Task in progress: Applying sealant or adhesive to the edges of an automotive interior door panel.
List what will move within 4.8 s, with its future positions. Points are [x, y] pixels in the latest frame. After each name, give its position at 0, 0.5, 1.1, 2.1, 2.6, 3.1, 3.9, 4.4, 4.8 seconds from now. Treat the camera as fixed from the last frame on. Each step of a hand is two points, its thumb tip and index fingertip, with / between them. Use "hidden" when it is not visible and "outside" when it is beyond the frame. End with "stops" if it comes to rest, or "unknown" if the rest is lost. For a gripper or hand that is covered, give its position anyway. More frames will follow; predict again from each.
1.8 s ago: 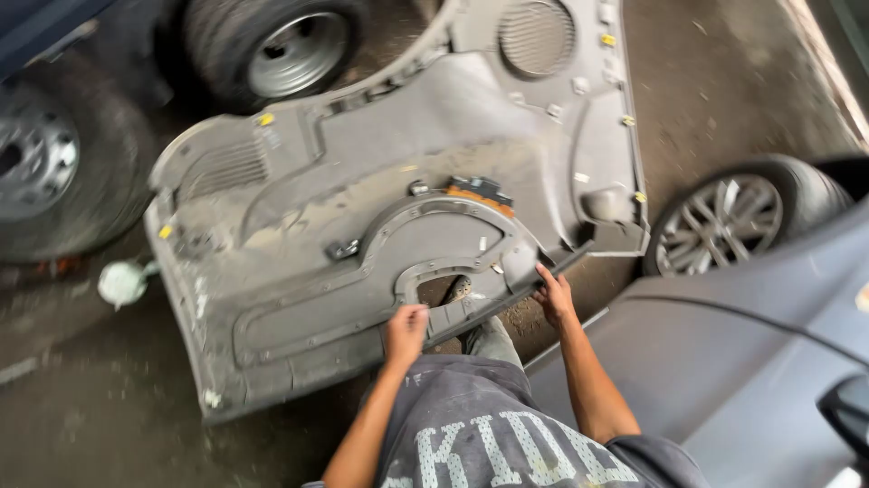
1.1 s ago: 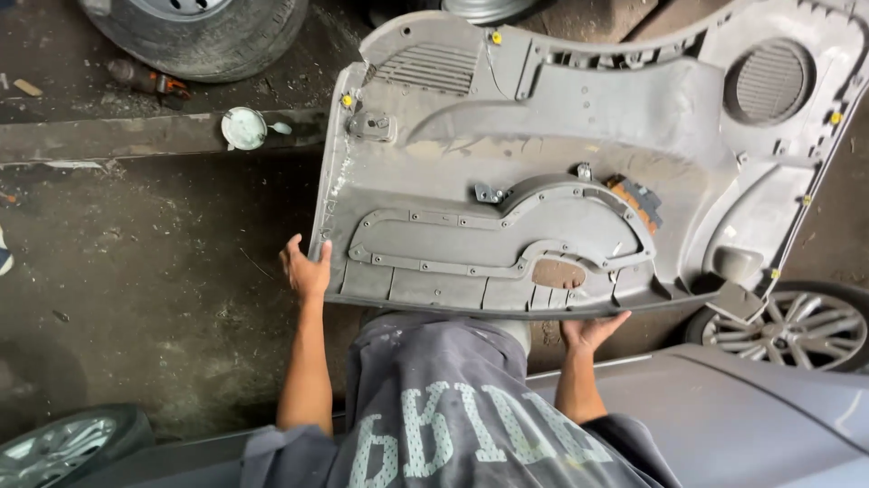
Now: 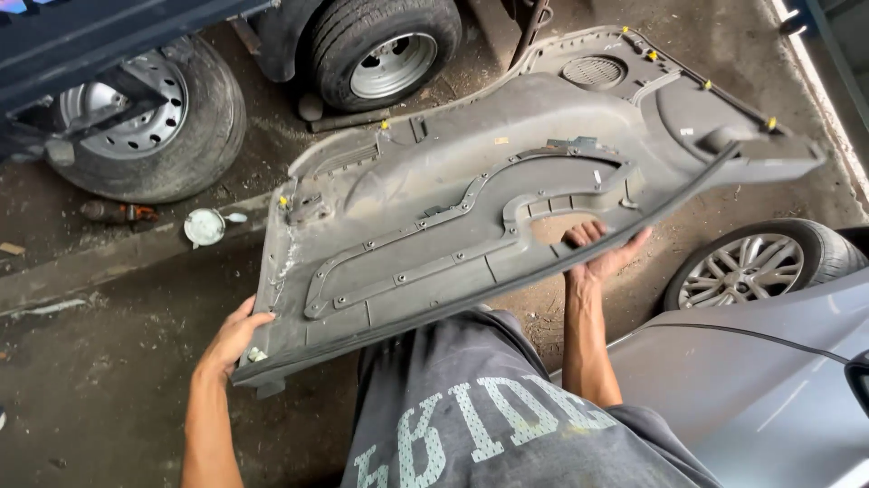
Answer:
grey car door trim panel: [502, 210] [479, 162] [404, 173] [444, 162] [487, 157] [489, 139] [489, 103] [504, 104] [507, 107]
left hand: [271, 315]/[272, 294] [210, 299]/[228, 290] [79, 268]/[100, 242] [120, 258]/[82, 249] [530, 145]/[508, 62] [527, 130]/[492, 69] [508, 157]/[494, 49] [517, 152]/[485, 71] [515, 155]/[485, 77]
right hand: [655, 232]/[606, 236] [618, 130]/[570, 110] [614, 110]/[543, 51] [444, 144]/[455, 121] [448, 160]/[463, 145] [480, 189]/[490, 164] [529, 131]/[511, 45] [534, 140]/[519, 47] [533, 141]/[522, 50]

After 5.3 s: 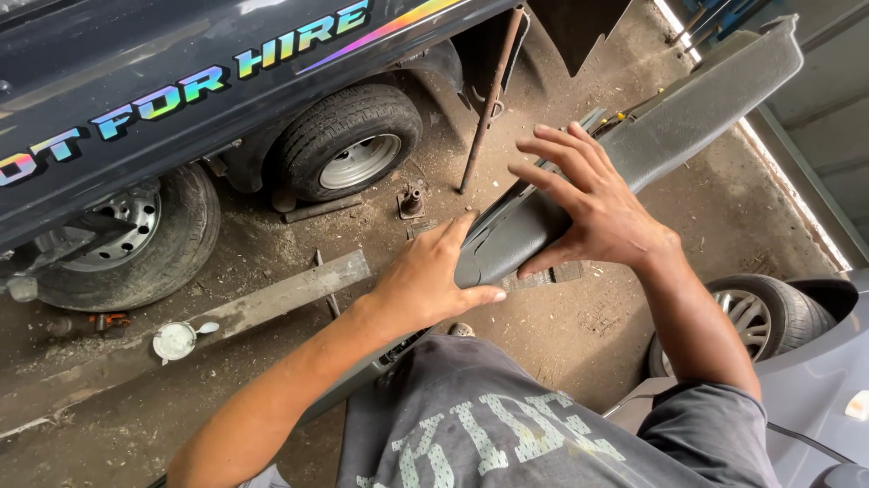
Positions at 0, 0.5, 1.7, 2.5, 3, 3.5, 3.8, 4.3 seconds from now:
grey car door trim panel: [482, 258] [486, 254] [481, 273] [496, 258] [489, 257] [483, 257] [461, 265] [464, 256]
left hand: [502, 298]/[471, 211] [497, 293]/[478, 210] [504, 214]/[502, 207] [533, 240]/[500, 213] [520, 277]/[493, 192] [510, 275]/[487, 197] [473, 306]/[448, 209] [490, 282]/[445, 218]
right hand: [522, 283]/[508, 174] [519, 275]/[522, 179] [522, 273]/[529, 196] [548, 277]/[561, 129] [534, 268]/[546, 157] [530, 271]/[532, 153] [526, 265]/[533, 158] [519, 258]/[528, 152]

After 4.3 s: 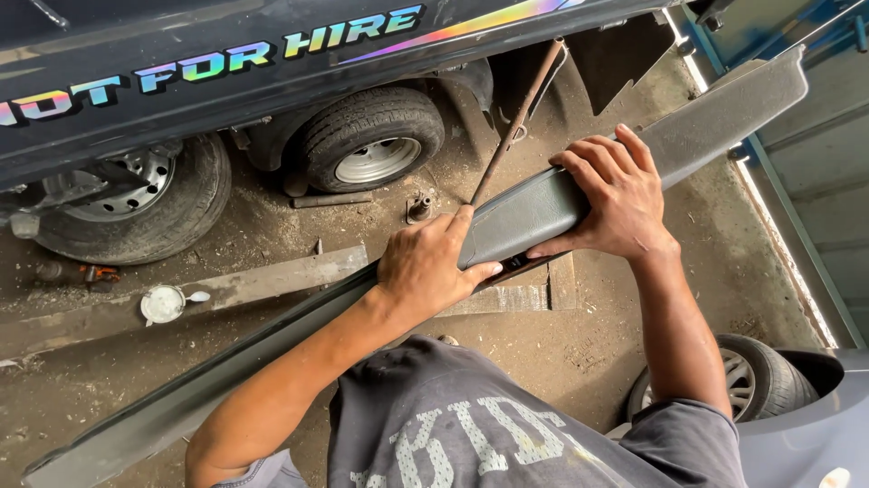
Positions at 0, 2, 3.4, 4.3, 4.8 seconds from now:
grey car door trim panel: [478, 247] hidden [405, 249] [429, 195] [390, 252]
small grey plastic fragment: hidden hidden [113, 440] [80, 461] [85, 459]
left hand: [499, 275]/[466, 207] [484, 164]/[464, 123] [98, 443]/[109, 431] [90, 484]/[87, 475] [89, 447]/[85, 447]

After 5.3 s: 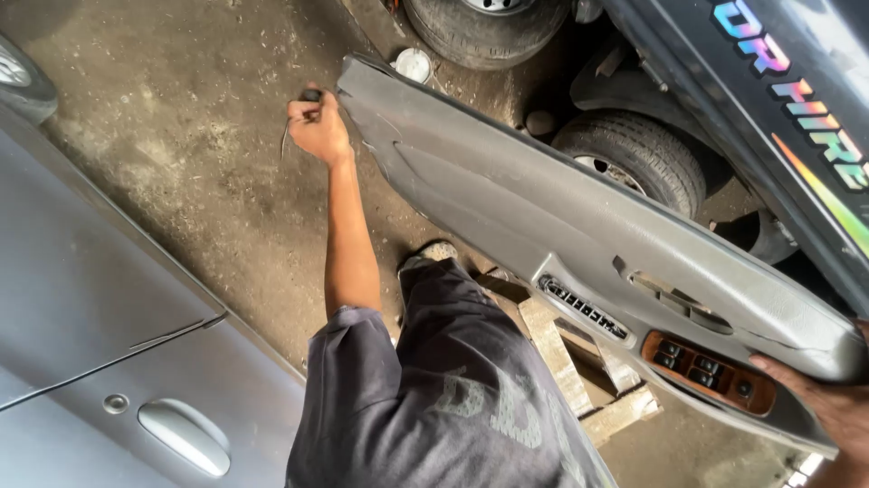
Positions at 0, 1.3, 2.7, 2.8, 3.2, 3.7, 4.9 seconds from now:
grey car door trim panel: [604, 251] [605, 265] [613, 253] [589, 250] [530, 248] [579, 279] [510, 262]
small grey plastic fragment: [311, 96] [309, 102] [374, 93] [379, 92] [374, 136] hidden [349, 162]
left hand: [325, 99]/[318, 113] [320, 94]/[314, 81] [374, 85]/[374, 82] [380, 102]/[377, 97] [382, 133]/[373, 113] [384, 122]/[389, 122] [361, 174]/[374, 135]
right hand: [784, 379]/[767, 363] [799, 393]/[791, 373] [753, 347]/[733, 323] [665, 290]/[685, 259] [604, 263]/[656, 257] [612, 287]/[662, 286] [592, 292]/[638, 275]

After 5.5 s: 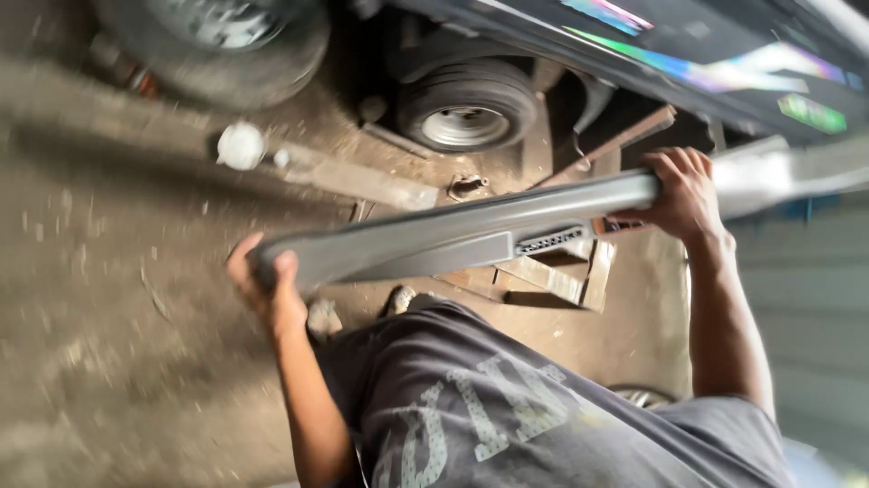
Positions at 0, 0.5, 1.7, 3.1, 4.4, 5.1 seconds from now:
grey car door trim panel: [557, 224] [603, 225] [628, 282] [639, 280] [670, 231] hidden
small wooden stool: [557, 271] [557, 271] [557, 271] [557, 271] [557, 271] [527, 270]
right hand: [618, 215]/[642, 163] [638, 231]/[665, 173] [678, 263]/[655, 261] [725, 267]/[709, 272] [712, 280]/[746, 233] unknown

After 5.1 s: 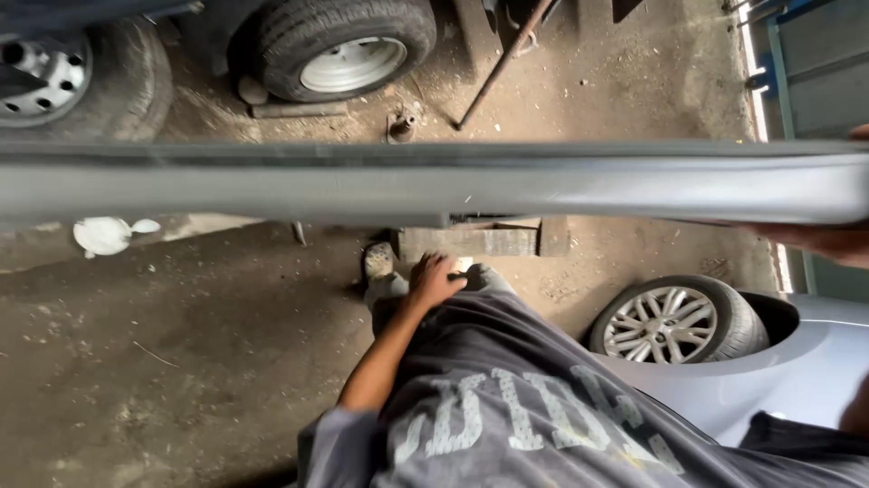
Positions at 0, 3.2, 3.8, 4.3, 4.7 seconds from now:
grey car door trim panel: hidden hidden hidden [504, 204] [445, 202]
small wooden stool: [482, 241] [404, 256] [406, 241] [510, 258] [510, 258]
left hand: [462, 281]/[450, 262] [450, 219]/[444, 215] [445, 227]/[435, 213] [375, 165]/[366, 161] [354, 190]/[357, 188]

